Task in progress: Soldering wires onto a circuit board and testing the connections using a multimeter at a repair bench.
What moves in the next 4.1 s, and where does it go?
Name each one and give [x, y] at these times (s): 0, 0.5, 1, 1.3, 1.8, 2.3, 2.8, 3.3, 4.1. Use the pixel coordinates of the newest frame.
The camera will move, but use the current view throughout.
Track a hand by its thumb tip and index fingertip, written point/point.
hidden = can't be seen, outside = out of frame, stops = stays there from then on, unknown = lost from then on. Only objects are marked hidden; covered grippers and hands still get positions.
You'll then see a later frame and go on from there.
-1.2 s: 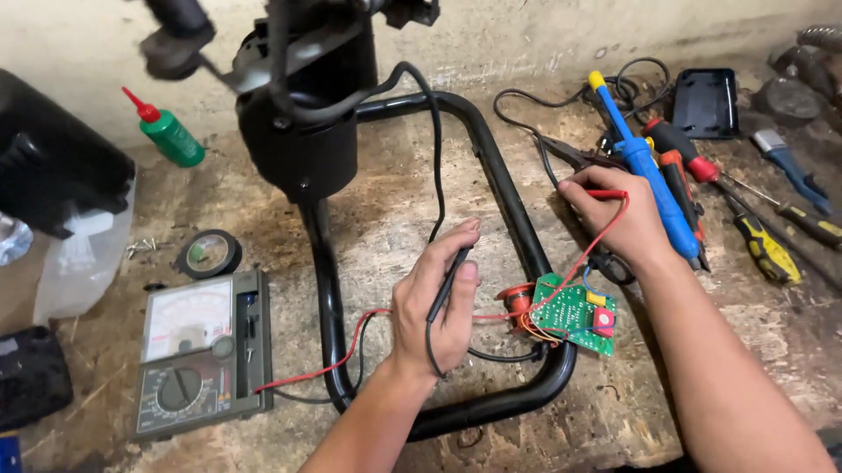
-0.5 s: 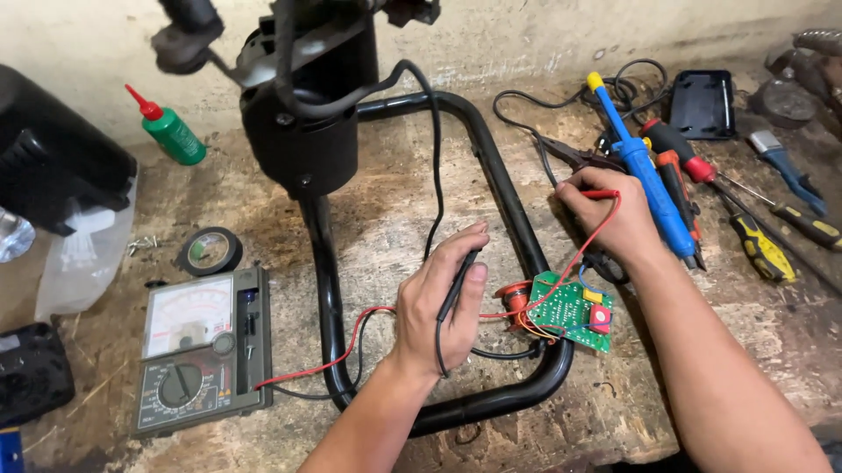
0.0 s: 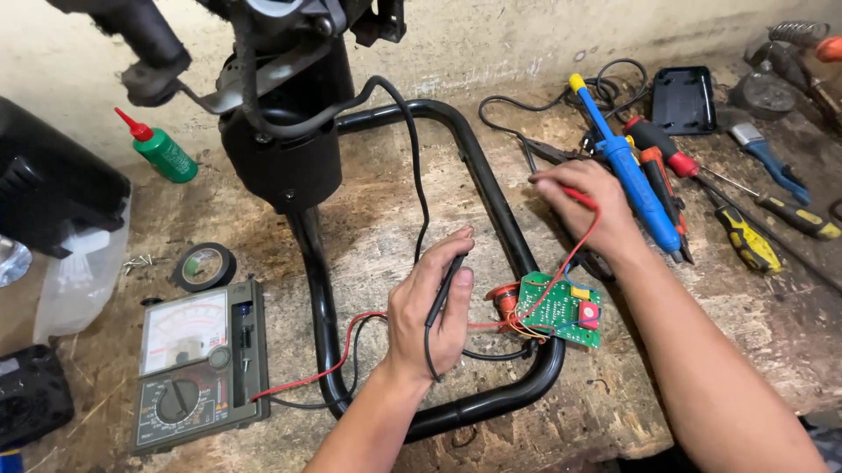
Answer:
red multimeter probe: [575, 196] [570, 201] [554, 206] [542, 211] [675, 168] [615, 187] [588, 205] [605, 197] [606, 185]
black multimeter probe: [445, 289] [447, 294] [447, 295] [453, 297] [451, 297] [451, 292] [474, 287] [479, 297] [455, 287]
left hand: [462, 274]/[471, 245] [465, 276]/[474, 247] [468, 278]/[475, 250] [470, 282]/[476, 252] [471, 281]/[476, 249] [470, 276]/[471, 244] [500, 283]/[501, 260] [503, 291]/[505, 267] [469, 276]/[477, 257]
right hand: [541, 186]/[534, 174] [542, 191]/[530, 179] [536, 212]/[523, 187] [535, 204]/[522, 189] [677, 135]/[733, 87] [596, 172]/[582, 150] [543, 188]/[543, 179] [576, 181]/[572, 168] [592, 182]/[584, 207]

